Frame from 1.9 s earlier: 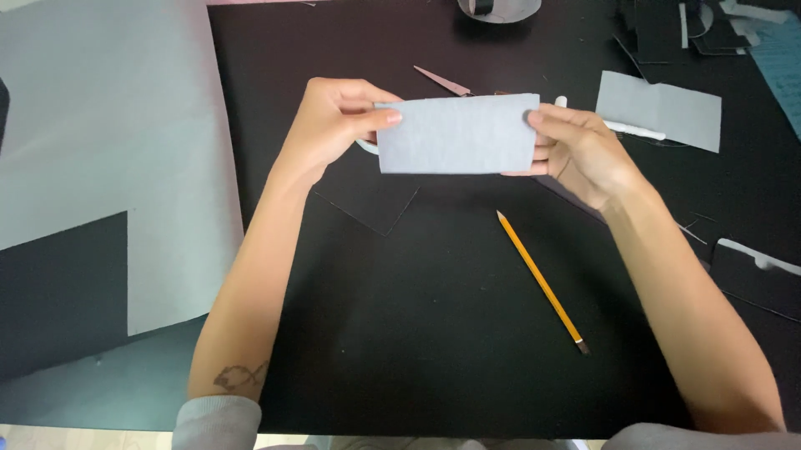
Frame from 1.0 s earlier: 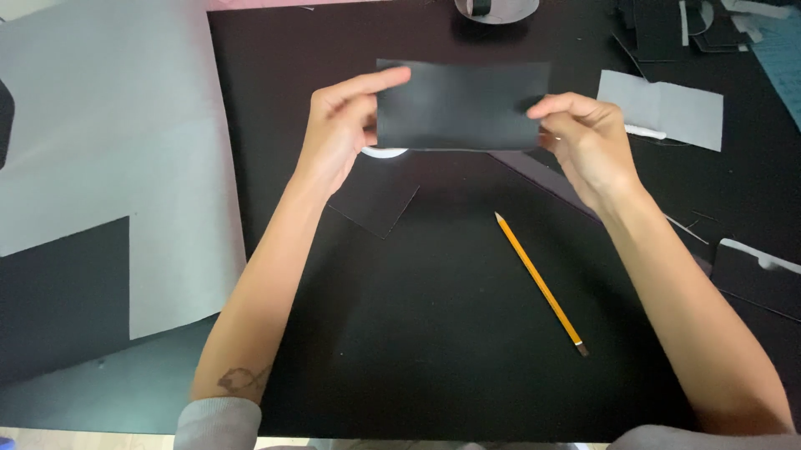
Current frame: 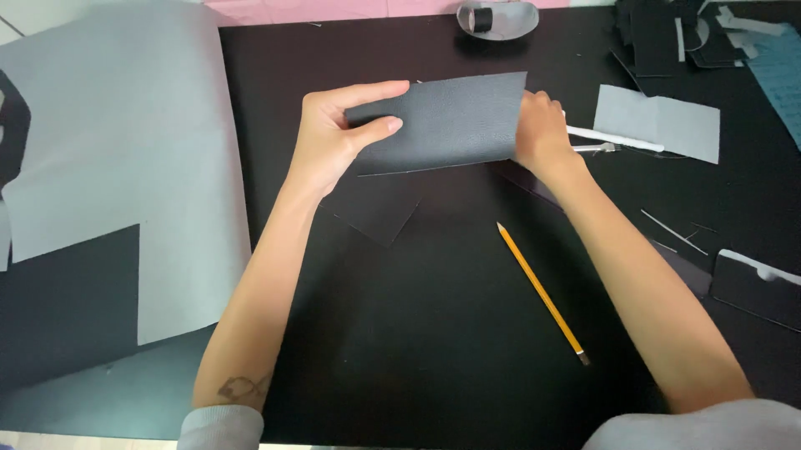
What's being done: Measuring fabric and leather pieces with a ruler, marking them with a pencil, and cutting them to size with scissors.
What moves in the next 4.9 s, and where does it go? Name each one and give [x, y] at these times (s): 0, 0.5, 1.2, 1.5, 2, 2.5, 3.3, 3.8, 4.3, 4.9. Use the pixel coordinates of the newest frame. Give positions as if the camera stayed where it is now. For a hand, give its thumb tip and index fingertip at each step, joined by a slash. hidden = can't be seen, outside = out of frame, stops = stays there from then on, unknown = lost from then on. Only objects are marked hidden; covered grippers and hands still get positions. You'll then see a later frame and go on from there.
black leather rectangle with grey backing: [438, 124] [441, 94] [471, 111] [476, 115] [477, 114] [475, 118] [482, 126] [485, 137] [458, 108] [464, 113]
orange-handled scissors: [507, 93] [578, 88] [616, 138] [618, 135] [612, 136] [606, 140] [609, 147] [617, 142] [643, 120] [582, 158]
left hand: [399, 123]/[405, 88] [390, 93]/[393, 57] [428, 106]/[428, 71] [436, 113]/[434, 78] [443, 118]/[436, 80] [444, 123]/[437, 86] [451, 132]/[446, 92] [457, 139]/[454, 95] [431, 113]/[422, 75] [435, 116]/[425, 75]
right hand: [523, 133]/[515, 125] [545, 157]/[540, 117] [570, 238]/[536, 196] [564, 230]/[538, 197] [550, 225]/[542, 196] [549, 224]/[539, 201] [542, 212]/[547, 201] [561, 214]/[543, 190] [601, 199]/[551, 179] [543, 241]/[522, 201]

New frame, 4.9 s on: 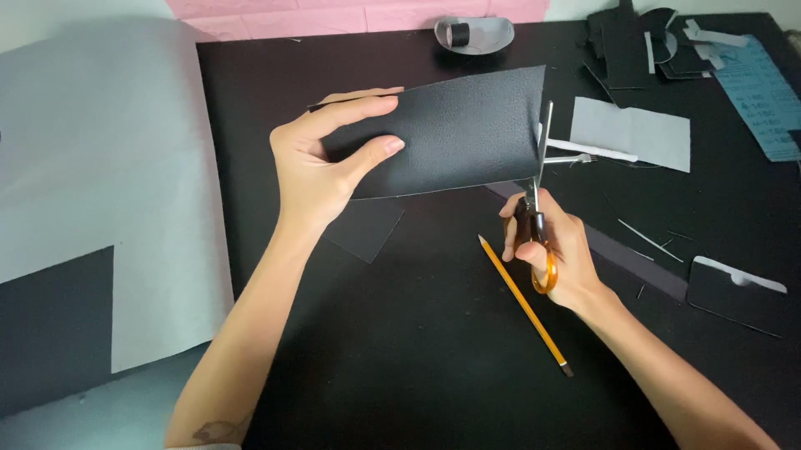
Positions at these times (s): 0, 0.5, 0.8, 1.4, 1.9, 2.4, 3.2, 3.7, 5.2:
black leather rectangle with grey backing: [434, 135] [436, 134] [436, 134] [448, 144] [455, 157] [456, 158] [448, 162] [472, 143] [475, 244]
orange-handled scissors: [534, 198] [539, 193] [540, 192] [548, 192] [559, 187] [557, 187] [625, 155] [591, 177] [598, 170]
left hand: [406, 138]/[393, 99] [407, 138]/[395, 101] [409, 141]/[395, 102] [418, 149]/[408, 107] [426, 156]/[421, 115] [429, 158]/[422, 116] [426, 155]/[428, 122] [429, 156]/[375, 89] [470, 221]/[450, 234]
right hand: [519, 259]/[499, 216] [514, 252]/[504, 218] [511, 245]/[511, 218] [516, 244]/[514, 216] [522, 240]/[518, 211] [517, 229]/[523, 214] [615, 161]/[575, 150] [526, 207]/[550, 180] [550, 196]/[561, 180]

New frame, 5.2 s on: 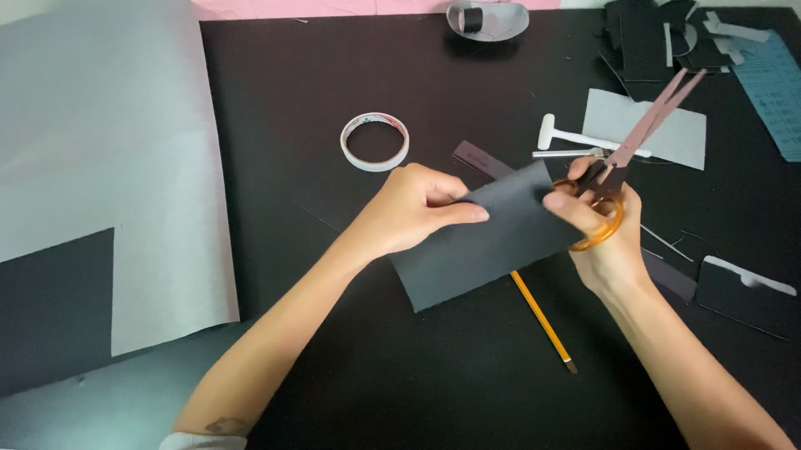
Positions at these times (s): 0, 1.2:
black leather rectangle with grey backing: [482, 238] [460, 208]
orange-handled scissors: [613, 165] [577, 180]
left hand: [478, 213]/[457, 226] [437, 146]/[417, 100]
right hand: [562, 190]/[573, 174] [508, 228]/[536, 197]

